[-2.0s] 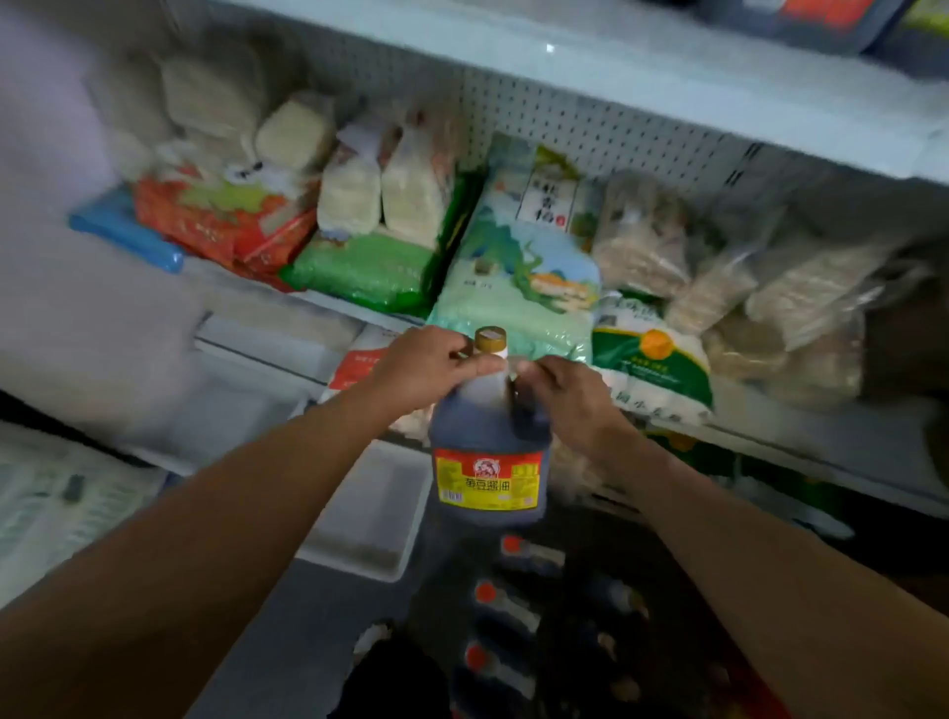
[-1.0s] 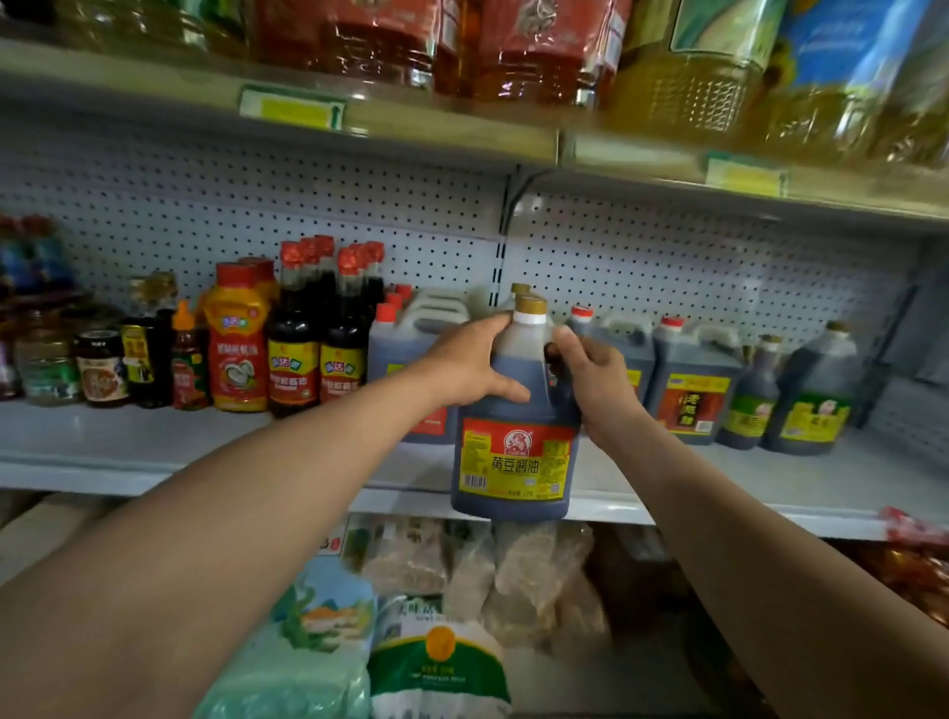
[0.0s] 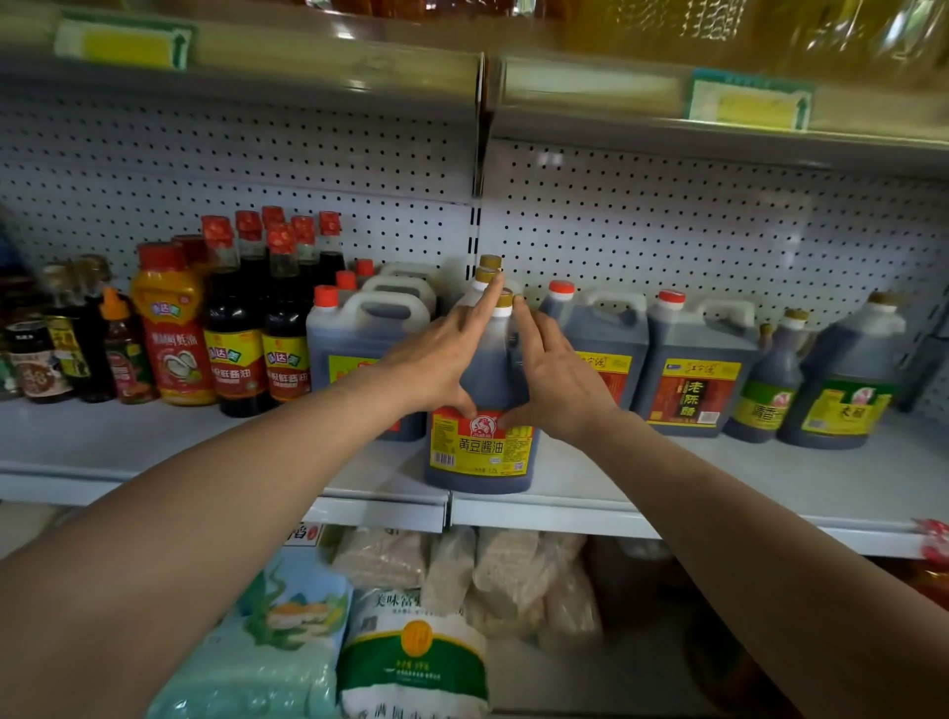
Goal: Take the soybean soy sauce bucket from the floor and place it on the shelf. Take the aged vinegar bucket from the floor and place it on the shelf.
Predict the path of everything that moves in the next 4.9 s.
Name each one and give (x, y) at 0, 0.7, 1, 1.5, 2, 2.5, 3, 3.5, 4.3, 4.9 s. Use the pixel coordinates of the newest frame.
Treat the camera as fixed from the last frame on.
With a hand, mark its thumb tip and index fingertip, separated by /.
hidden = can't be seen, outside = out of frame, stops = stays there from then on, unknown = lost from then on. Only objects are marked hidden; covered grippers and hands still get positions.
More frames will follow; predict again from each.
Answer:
soy sauce jug with gold cap and red-yellow label: (485, 408) (482, 389) (478, 380) stops
left hand: (473, 421)/(498, 273) (474, 400)/(499, 272) (468, 385)/(488, 267) (468, 378)/(488, 263) (472, 371)/(486, 254) (406, 520)/(403, 456) outside outside outside outside
right hand: (499, 429)/(521, 296) (494, 405)/(512, 288) (490, 394)/(508, 289) (492, 387)/(508, 287) (489, 386)/(512, 279) (470, 538)/(513, 446) outside outside outside outside

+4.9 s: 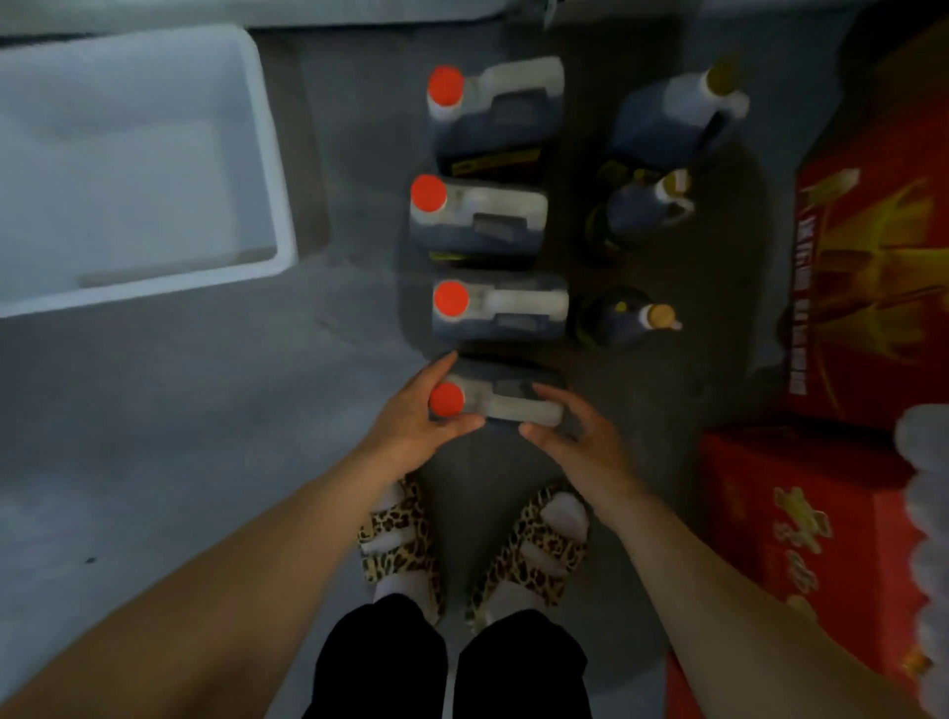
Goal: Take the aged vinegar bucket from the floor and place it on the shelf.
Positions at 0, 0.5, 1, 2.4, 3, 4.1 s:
aged vinegar jug with red cap: (497, 397) (494, 391) (469, 441) hidden hidden hidden
left hand: (479, 421)/(451, 355) (478, 419)/(462, 349) (446, 423)/(430, 372) unknown
right hand: (520, 426)/(529, 390) (515, 420)/(527, 401) (498, 420)/(523, 379) unknown

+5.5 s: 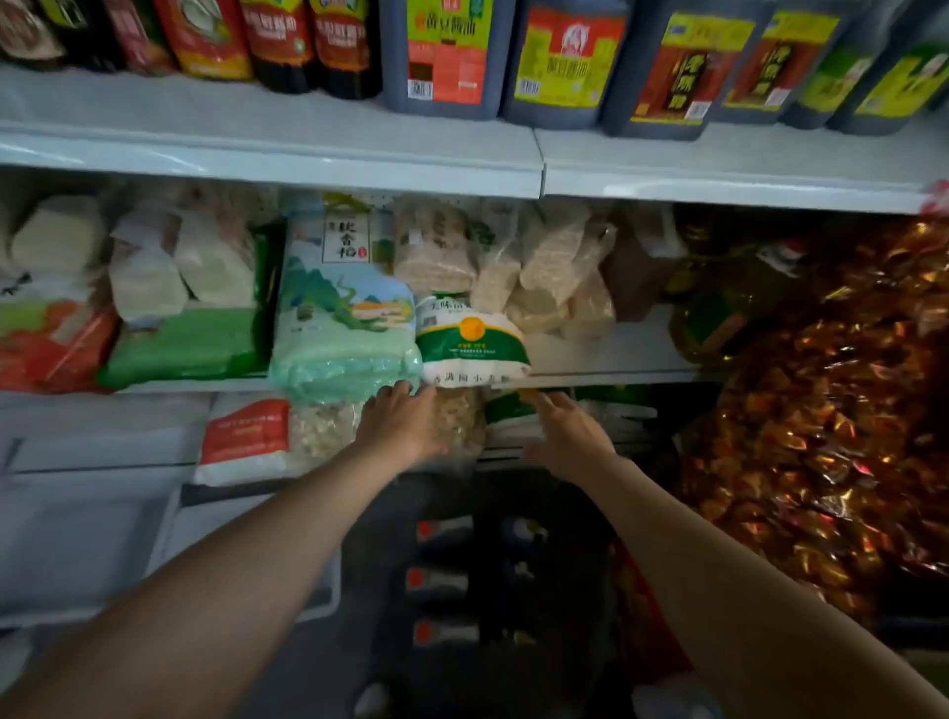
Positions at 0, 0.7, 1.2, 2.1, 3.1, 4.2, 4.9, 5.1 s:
aged vinegar jug with red cap: (679, 62) (679, 62) (679, 62) (679, 62) (679, 62) (679, 62) outside outside
aged vinegar jug with red cap: (446, 640) (446, 640) (446, 629) (442, 629) (599, 364) (712, 68) (696, 73) (690, 72)
left hand: (447, 444)/(430, 394) (428, 595)/(416, 567) (438, 645)/(425, 613) (437, 629)/(429, 601) (581, 352)/(567, 285) (732, 10)/outside (714, 50)/outside (706, 47)/outside
right hand: (521, 451)/(526, 394) (467, 598)/(473, 571) (452, 641)/(457, 629) (452, 622)/(466, 610) (637, 306)/(665, 316) outside (746, 59)/outside (741, 55)/outside

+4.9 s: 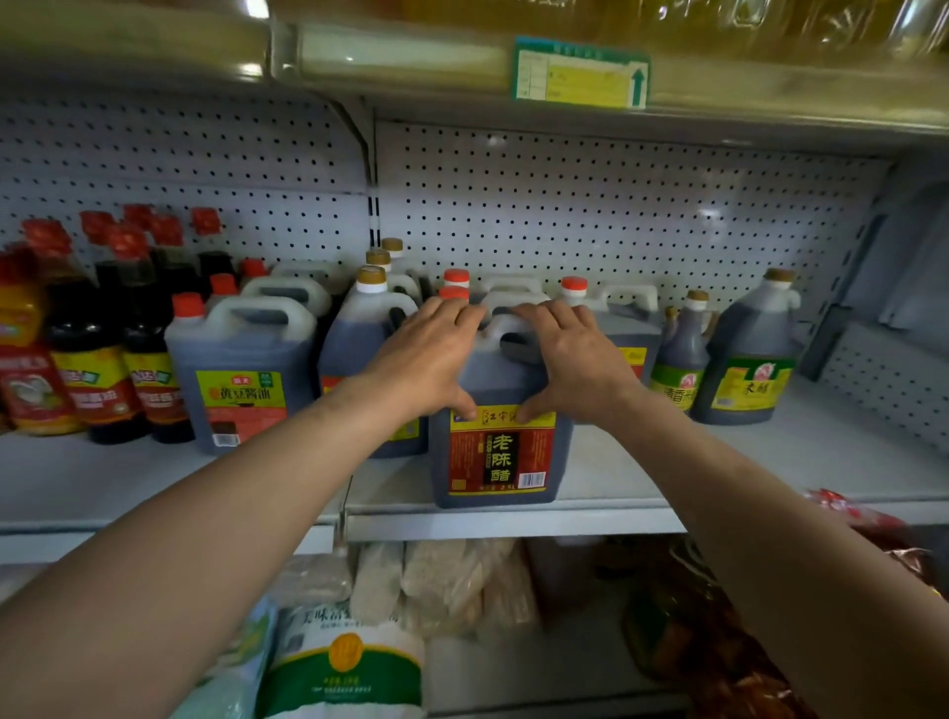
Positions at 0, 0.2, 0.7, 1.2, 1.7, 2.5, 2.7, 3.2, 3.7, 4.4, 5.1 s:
aged vinegar jug with red cap: (501, 304) (500, 302) hidden hidden hidden (488, 287) stops
aged vinegar jug with red cap: (500, 412) (499, 407) (492, 396) (487, 388) (484, 379) (494, 378) (490, 393) stops
left hand: (478, 416)/(480, 303) (475, 410)/(477, 301) (491, 416)/(501, 281) (491, 407)/(495, 290) (486, 391)/(490, 281) (491, 411)/(475, 326) (442, 507)/(431, 426) (239, 717)/(268, 619) outside outside outside
right hand: (517, 419)/(520, 307) (515, 413)/(517, 305) (516, 414)/(523, 289) (519, 402)/(518, 296) (513, 387)/(513, 288) (520, 412)/(526, 329) (483, 504)/(511, 418) outside/(367, 644) outside outside outside

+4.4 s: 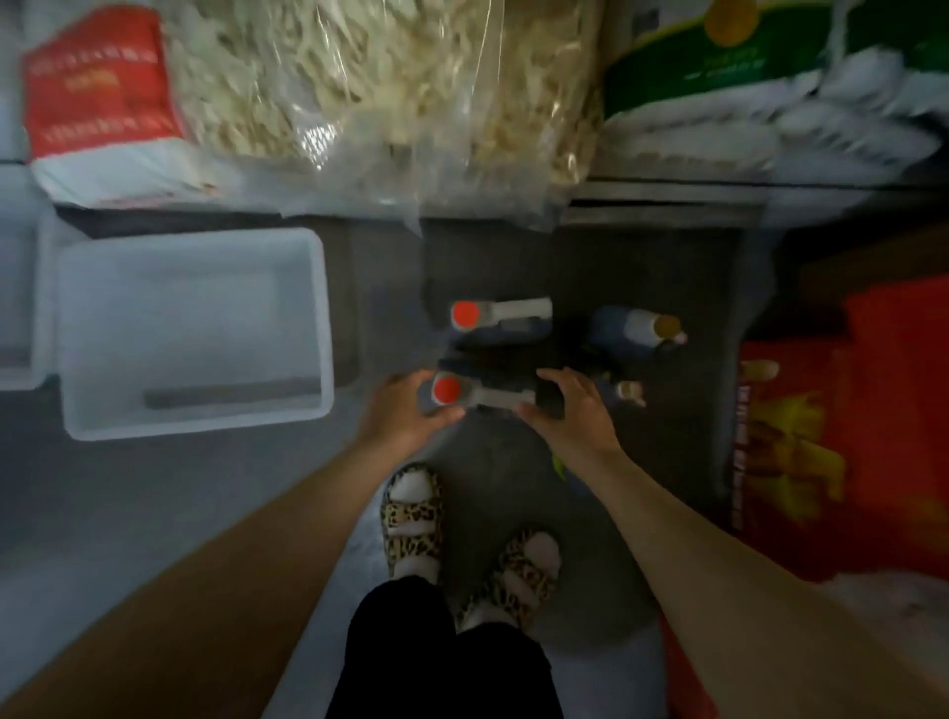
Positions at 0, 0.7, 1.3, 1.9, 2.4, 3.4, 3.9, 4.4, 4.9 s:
left hand: (463, 410)/(439, 375) (460, 410)/(443, 356) (476, 390)/(468, 360) unknown
right hand: (518, 401)/(539, 369) (501, 412)/(511, 395) (535, 397)/(546, 396) unknown

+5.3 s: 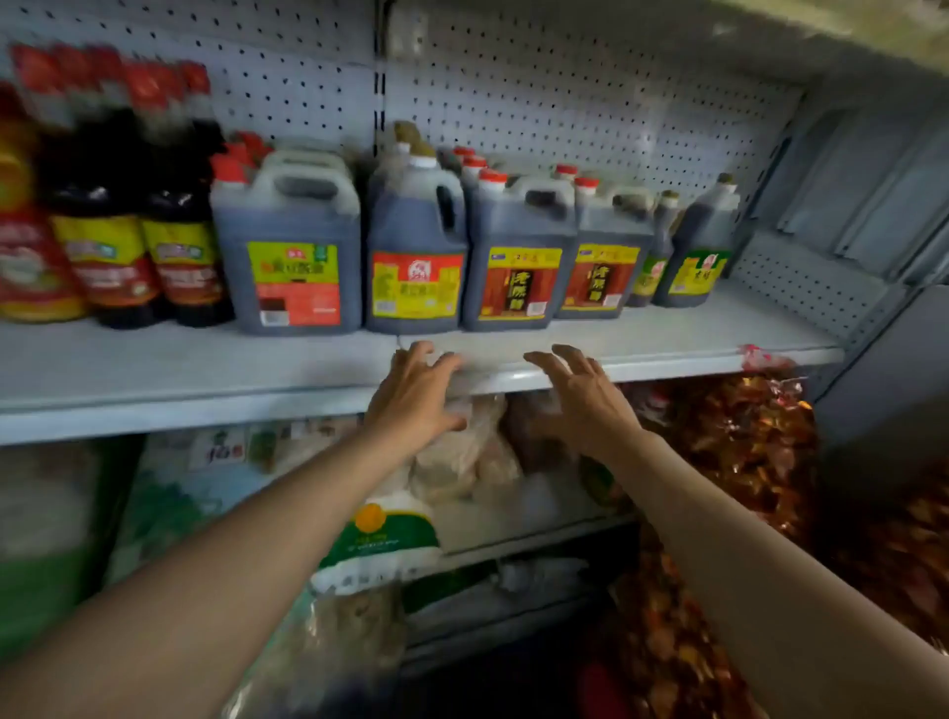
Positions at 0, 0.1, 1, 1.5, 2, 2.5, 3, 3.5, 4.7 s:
aged vinegar jug with red cap: outside outside outside outside outside outside outside (609, 405) (668, 266)
left hand: (467, 425)/(461, 359) (432, 483)/(430, 415) outside outside outside outside (415, 636)/(402, 612) (588, 324)/(572, 325) (656, 271)/(651, 177)
right hand: (529, 429)/(530, 352) (492, 485)/(494, 409) outside outside outside outside (460, 637)/(485, 646) (637, 324)/(661, 353) (656, 275)/(668, 184)

